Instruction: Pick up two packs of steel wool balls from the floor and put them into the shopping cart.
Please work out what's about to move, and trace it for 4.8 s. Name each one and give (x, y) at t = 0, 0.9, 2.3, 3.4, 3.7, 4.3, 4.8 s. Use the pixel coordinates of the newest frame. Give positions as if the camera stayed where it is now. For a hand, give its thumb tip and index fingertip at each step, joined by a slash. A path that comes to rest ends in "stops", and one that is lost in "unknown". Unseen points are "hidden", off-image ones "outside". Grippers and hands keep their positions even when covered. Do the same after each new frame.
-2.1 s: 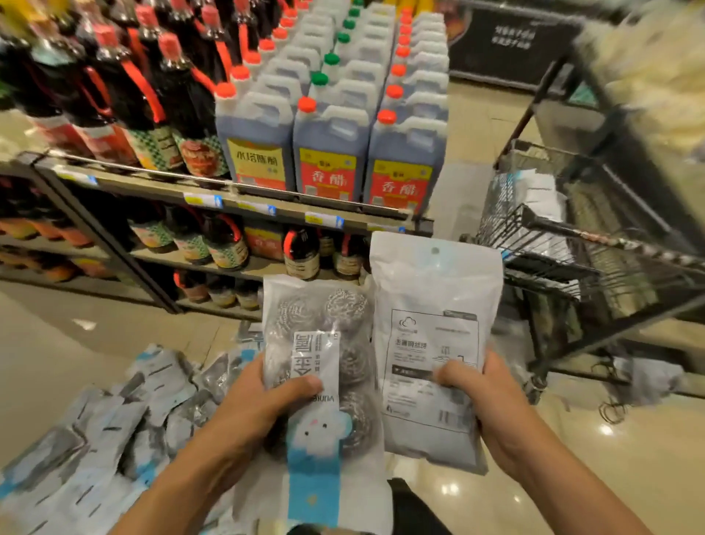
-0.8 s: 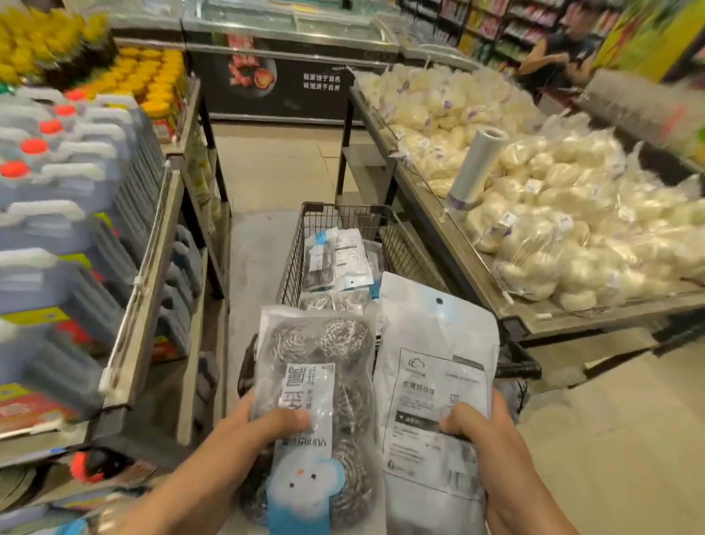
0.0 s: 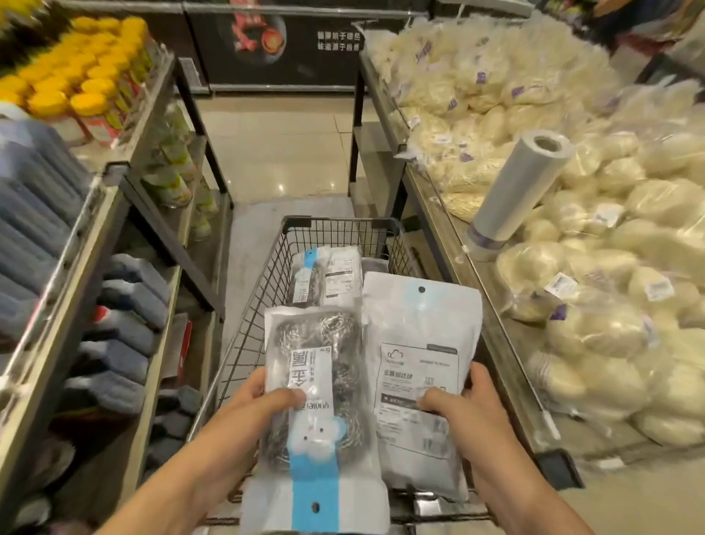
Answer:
steel wool pack, clear front with blue label: (315, 417) (338, 366) (340, 377) (340, 377) hidden hidden hidden
steel wool pack, white printed back: (419, 381) (386, 367) (383, 374) (383, 374) hidden hidden hidden
left hand: (304, 402)/(307, 373) (331, 369)/(331, 353) (251, 429)/(253, 421) outside unknown
right hand: (418, 403)/(434, 367) (386, 368)/(392, 359) (375, 447)/(369, 453) outside outside unknown

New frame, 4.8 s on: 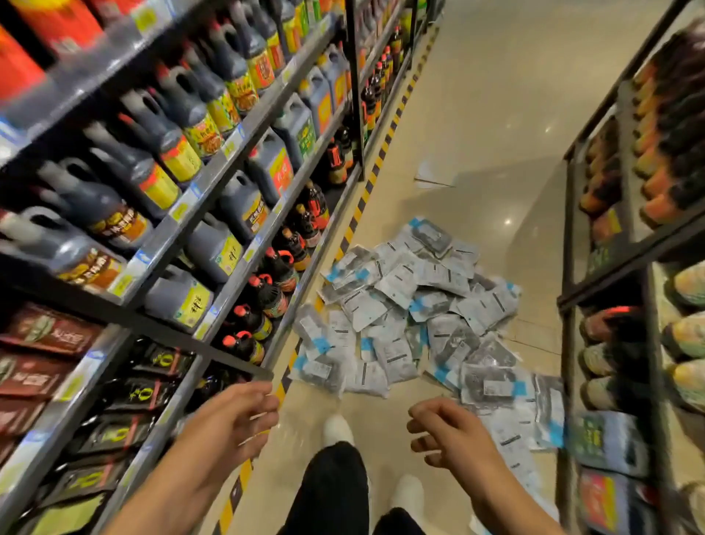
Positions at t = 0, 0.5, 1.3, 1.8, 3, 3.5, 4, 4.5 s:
steel wool pack, white printed back: (365, 377) (365, 377) (365, 377) (363, 378) (401, 274) (425, 229) outside hidden
steel wool pack, white printed back: (394, 355) (394, 355) (394, 355) (393, 354) (496, 289) (537, 325) outside hidden
left hand: (261, 397)/(275, 390) (319, 327)/(321, 329) (370, 364)/(367, 380) (365, 367)/(363, 380) (405, 285)/(397, 270) (401, 229)/(434, 207) outside unknown
right hand: (414, 411)/(409, 419) (382, 340)/(379, 342) (387, 345)/(407, 340) (387, 345)/(404, 348) (497, 284)/(513, 265) (566, 324)/(589, 304) unknown

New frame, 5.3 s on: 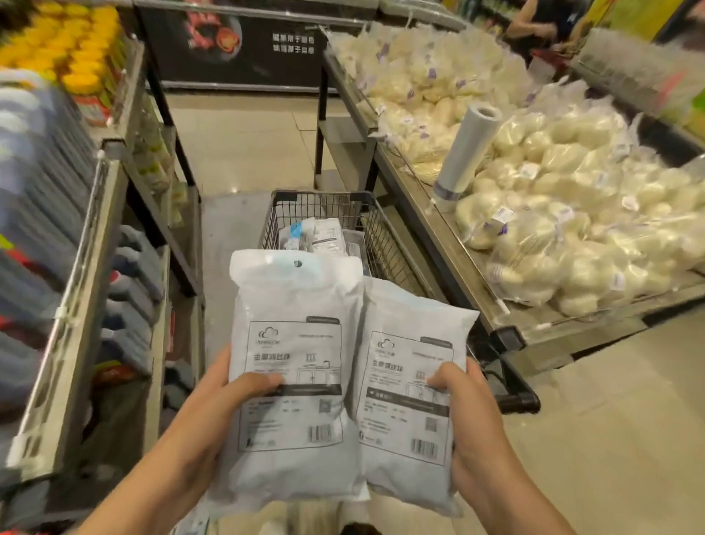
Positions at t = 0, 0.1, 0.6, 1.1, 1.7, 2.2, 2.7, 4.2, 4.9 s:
steel wool pack, white printed back: (295, 381) (308, 343) (339, 273) (334, 292) (340, 301) (337, 309) (338, 314) (382, 307) hidden
steel wool pack, white printed back: (410, 392) (410, 358) (404, 274) (376, 296) (378, 304) (375, 311) (375, 315) (424, 307) hidden
left hand: (290, 389)/(280, 334) (297, 344)/(294, 305) (328, 280)/(320, 270) (330, 302)/(323, 292) (338, 309)/(321, 302) (335, 319)/(322, 311) (334, 322)/(316, 312) (292, 479)/(285, 464) unknown
right hand: (425, 383)/(424, 355) (421, 348)/(422, 324) (413, 265)/(413, 254) (383, 293)/(380, 290) (378, 301)/(387, 305) (377, 319)/(389, 319) (382, 327)/(390, 329) (371, 363)/(365, 363) outside

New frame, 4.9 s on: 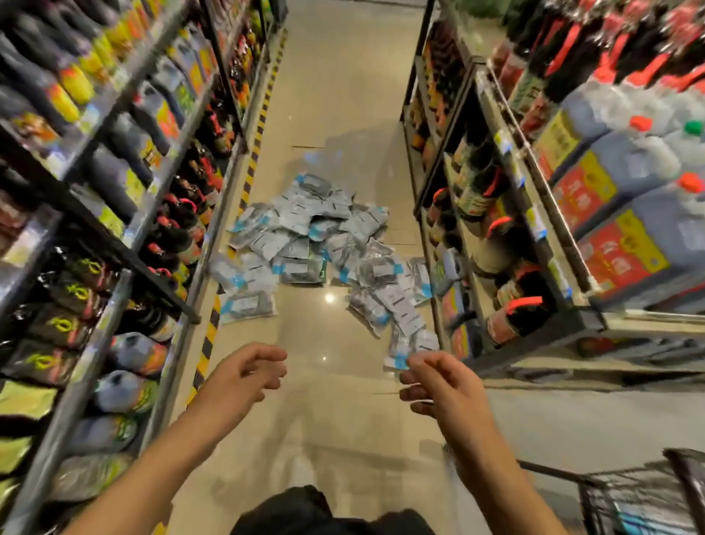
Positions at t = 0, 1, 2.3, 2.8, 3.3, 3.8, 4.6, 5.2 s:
steel wool pack, clear front with blue label: (369, 311) (369, 311) (366, 308) (360, 285) (364, 195) (411, 127) (455, 151) (501, 270)
steel wool pack, white printed back: (402, 312) (402, 312) (395, 319) (403, 305) (422, 229) (478, 166) (492, 236) (513, 389)
left hand: (274, 367)/(284, 363) (343, 218)/(347, 217) (372, 304)/(367, 308) (368, 275)/(364, 273) (375, 176)/(368, 170) (420, 93)/(415, 98) (463, 104)/(477, 129) (535, 232)/(551, 250)
right hand: (411, 364)/(406, 370) (409, 214)/(406, 215) (393, 303)/(404, 311) (398, 280)/(407, 285) (422, 203)/(429, 191) (475, 122)/(488, 118) (485, 173)/(517, 174) (527, 315)/(570, 347)

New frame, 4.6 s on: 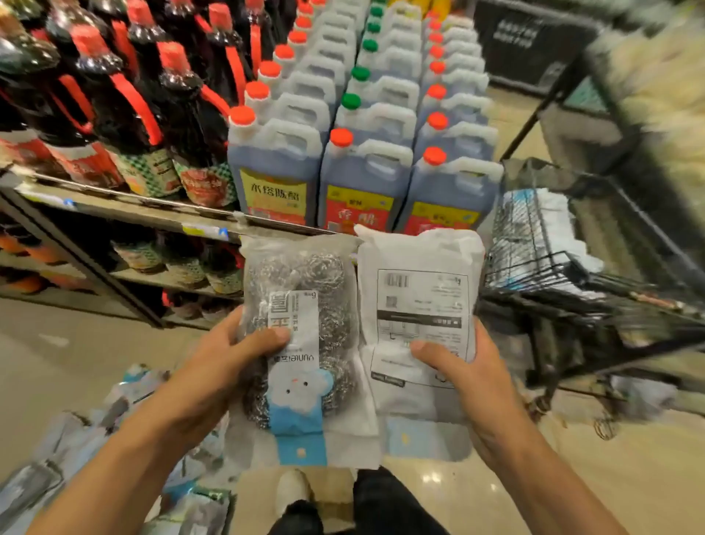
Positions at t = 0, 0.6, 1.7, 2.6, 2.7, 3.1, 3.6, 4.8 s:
steel wool pack, clear front with blue label: (302, 347) (551, 375) outside (620, 223) (602, 226) (562, 253) (548, 258) (579, 247)
steel wool pack, white printed back: (421, 340) (693, 416) outside (670, 231) (653, 231) (605, 255) (589, 259) (651, 237)
left hand: (292, 342)/(291, 310) (540, 347)/(534, 328) outside/(704, 226) (614, 219)/(588, 219) (590, 227)/(580, 222) (545, 247)/(540, 243) (531, 250)/(523, 247) (631, 255)/(627, 252)
right hand: (412, 349)/(427, 313) (666, 418)/(686, 389) outside (662, 244)/(664, 239) (646, 244)/(649, 239) (600, 260)/(603, 257) (580, 267)/(587, 262) (689, 264)/(687, 263)

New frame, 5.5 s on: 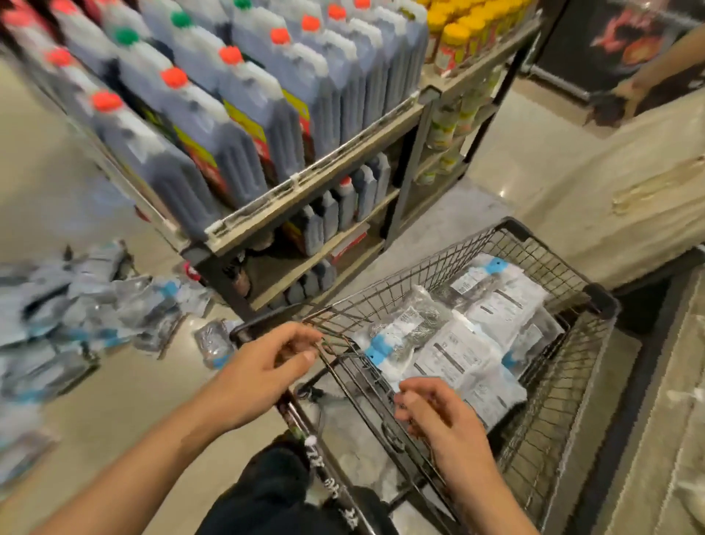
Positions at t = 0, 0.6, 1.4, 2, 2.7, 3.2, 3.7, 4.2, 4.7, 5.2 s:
steel wool pack, clear front with blue label: hidden hidden (105, 325) (105, 325) (105, 325) (104, 327) (85, 329) (64, 337) outside outside
steel wool pack, clear front with blue label: hidden (143, 308) (143, 308) (143, 308) (143, 308) (141, 309) (138, 314) (131, 327) (44, 286) outside
left hand: (317, 352)/(327, 338) outside outside outside (72, 316)/(65, 314) (96, 318)/(86, 323) (80, 320)/(75, 321) (51, 324)/(51, 324) outside outside
right hand: (405, 398)/(400, 392) (56, 437)/(48, 441) outside outside (117, 305)/(123, 313) (134, 302)/(149, 314) (138, 310)/(140, 318) (130, 318)/(144, 323) (28, 280)/(60, 279) outside

